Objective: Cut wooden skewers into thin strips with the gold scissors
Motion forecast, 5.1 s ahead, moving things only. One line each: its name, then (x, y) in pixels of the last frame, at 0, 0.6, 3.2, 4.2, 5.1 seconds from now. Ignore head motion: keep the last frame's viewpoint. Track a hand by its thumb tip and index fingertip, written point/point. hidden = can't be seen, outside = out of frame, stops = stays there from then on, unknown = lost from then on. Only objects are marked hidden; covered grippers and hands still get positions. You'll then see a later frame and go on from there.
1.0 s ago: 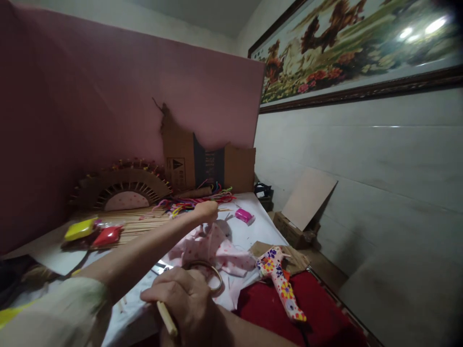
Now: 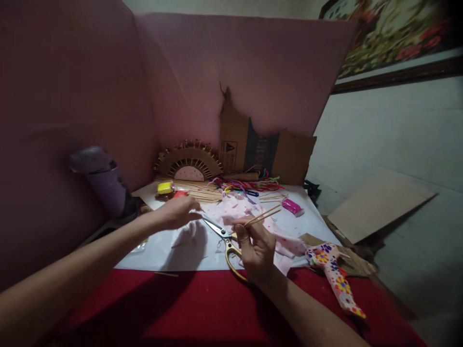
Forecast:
short wooden skewer length: (259, 218) (253, 218) (234, 204) (228, 214) (215, 224)
long wooden skewer: hidden hidden hidden (184, 192) (209, 186)
left hand: (201, 215)/(200, 213) (191, 214)/(193, 217) (193, 206)/(192, 209) (185, 220)/(184, 224) (215, 234)/(215, 235)
right hand: (240, 228)/(234, 227) (237, 227)/(231, 228) (227, 222)/(226, 223) (227, 218)/(223, 227) (213, 237)/(212, 244)

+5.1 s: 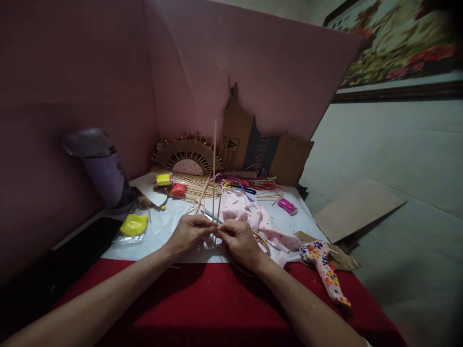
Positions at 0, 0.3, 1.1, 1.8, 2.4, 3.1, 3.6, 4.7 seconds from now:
gold-handled scissors: (257, 241) (257, 241) (257, 241) (257, 241) (233, 237) (245, 232) (240, 229) (257, 248)
short wooden skewer length: (218, 218) (217, 219) (215, 216) (215, 224) (198, 224) (196, 243) (201, 228) hidden
long wooden skewer: (214, 180) (215, 181) (214, 181) (218, 186) (194, 188) (195, 211) (199, 186) (230, 202)
left hand: (218, 227)/(218, 229) (219, 228)/(219, 228) (219, 227)/(219, 227) (222, 207)/(221, 212) (203, 197)/(199, 203) (202, 205)/(197, 210) (206, 211)/(207, 213) (220, 220)/(214, 232)
right hand: (216, 231)/(214, 238) (218, 231)/(213, 236) (216, 234)/(214, 238) (222, 230)/(217, 235) (244, 247)/(240, 232) (239, 237)/(243, 229) (224, 236)/(238, 223) (246, 268)/(252, 252)

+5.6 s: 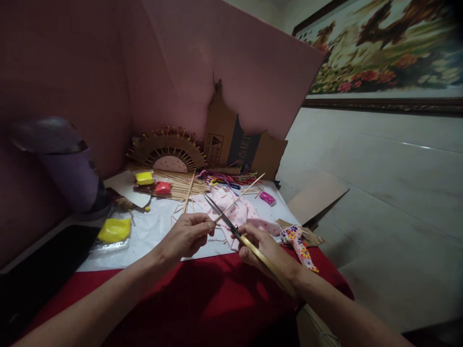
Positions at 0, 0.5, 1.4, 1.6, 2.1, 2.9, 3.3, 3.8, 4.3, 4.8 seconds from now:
gold-handled scissors: (245, 240) (242, 242) (240, 245) (240, 245) (239, 246) (233, 231) (245, 238) stops
short wooden skewer length: hidden hidden hidden hidden hidden hidden hidden hidden (192, 240) (203, 228)
long wooden skewer: (228, 209) (223, 212) (219, 209) (218, 212) (215, 219) (210, 201) (214, 220) (212, 215) (203, 216) (207, 225)
left hand: (218, 222)/(211, 233) (214, 224)/(207, 235) (210, 222)/(204, 232) (212, 221)/(206, 233) (208, 227)/(202, 240) (204, 212)/(198, 222) (213, 222)/(206, 238) (208, 219)/(203, 234) (201, 209)/(203, 215) (208, 217)/(208, 220)
right hand: (233, 251)/(236, 243) (230, 254)/(235, 252) (226, 260)/(232, 252) (227, 258)/(229, 247) (227, 256)/(229, 250) (240, 237)/(238, 230) (224, 215)/(218, 211) (222, 221)/(218, 222) (204, 215)/(209, 222) (205, 216)/(207, 220)

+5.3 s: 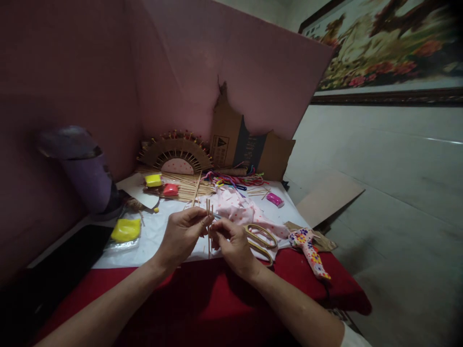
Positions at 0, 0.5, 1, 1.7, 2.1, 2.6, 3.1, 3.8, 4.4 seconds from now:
short wooden skewer length: (208, 229) (198, 227) (169, 220) (162, 234) (165, 226) (205, 217) (207, 214) (207, 213) (206, 222)
long wooden skewer: (197, 190) (197, 190) (197, 190) (179, 198) (216, 155) (217, 175) (218, 175) (213, 173) (211, 175)
left hand: (213, 218)/(212, 224) (205, 206)/(199, 213) (181, 208)/(176, 215) (177, 209)/(173, 215) (178, 202)/(171, 210) (211, 217)/(206, 216) (210, 218)/(209, 219) (212, 220)/(209, 222) (213, 203)/(213, 208)
right hand: (213, 233)/(210, 235) (265, 201)/(263, 203) (216, 214)/(213, 215) (222, 209)/(222, 206) (233, 201)/(232, 202) (209, 229)/(208, 230) (212, 230)/(208, 232) (205, 235)/(204, 243) (201, 236)/(201, 242)

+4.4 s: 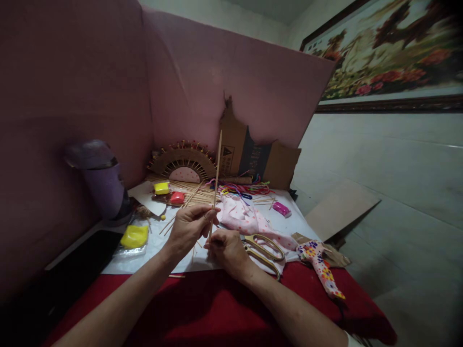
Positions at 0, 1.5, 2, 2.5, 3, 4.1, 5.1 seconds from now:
gold-handled scissors: (253, 247) (268, 252) (254, 254) (249, 252) (248, 256) (248, 248) (239, 253)
short wooden skewer length: (211, 229) (186, 273) (178, 280) (176, 280) (173, 273) (169, 260) hidden
long wooden skewer: (216, 185) (207, 220) (218, 226) (216, 228) (217, 228) (194, 210) (218, 228)
left hand: (219, 211)/(219, 216) (213, 219)/(213, 229) (220, 232)/(218, 243) (219, 235)/(218, 246) (221, 234)/(218, 246) (203, 209)/(201, 218) (217, 234)/(209, 247)
right hand: (207, 244)/(207, 250) (270, 263)/(260, 255) (258, 274)/(248, 261) (252, 273)/(244, 257) (237, 276)/(247, 262) (238, 261)/(245, 251) (228, 230)/(230, 230)

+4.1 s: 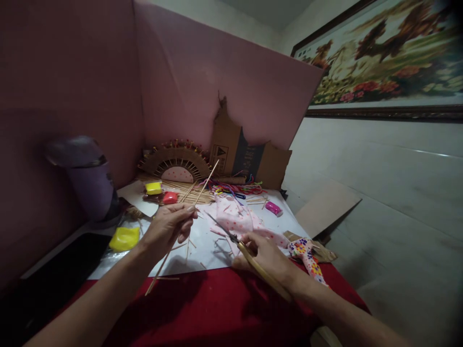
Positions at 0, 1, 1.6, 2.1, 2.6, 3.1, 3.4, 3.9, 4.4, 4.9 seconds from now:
gold-handled scissors: (242, 248) (235, 254) stops
short wooden skewer length: (163, 263) hidden hidden (190, 243) (163, 249) hidden hidden hidden hidden hidden
long wooden skewer: (191, 211) (215, 229) (246, 202) hidden hidden hidden hidden hidden hidden hidden
long wooden skewer: (184, 196) (184, 196) (184, 196) (184, 196) (184, 196) (184, 196) (184, 196) (184, 207) (255, 205) (246, 188)
left hand: (198, 210)/(196, 219) (212, 235)/(204, 248) (213, 231)/(208, 245) (190, 201)/(189, 209) (176, 210)/(174, 218) (165, 216)/(166, 219) (163, 218)/(162, 220) (154, 223)/(159, 223) (204, 228)/(204, 232) (165, 226)/(166, 230)
right hand: (233, 261)/(239, 251) (223, 230)/(225, 230) (254, 194)/(250, 202) (249, 203)/(245, 203) (226, 213)/(224, 217) (233, 211)/(230, 214) (233, 212)/(231, 215) (233, 212)/(230, 216) (233, 214)/(225, 225) (226, 222)/(225, 234)

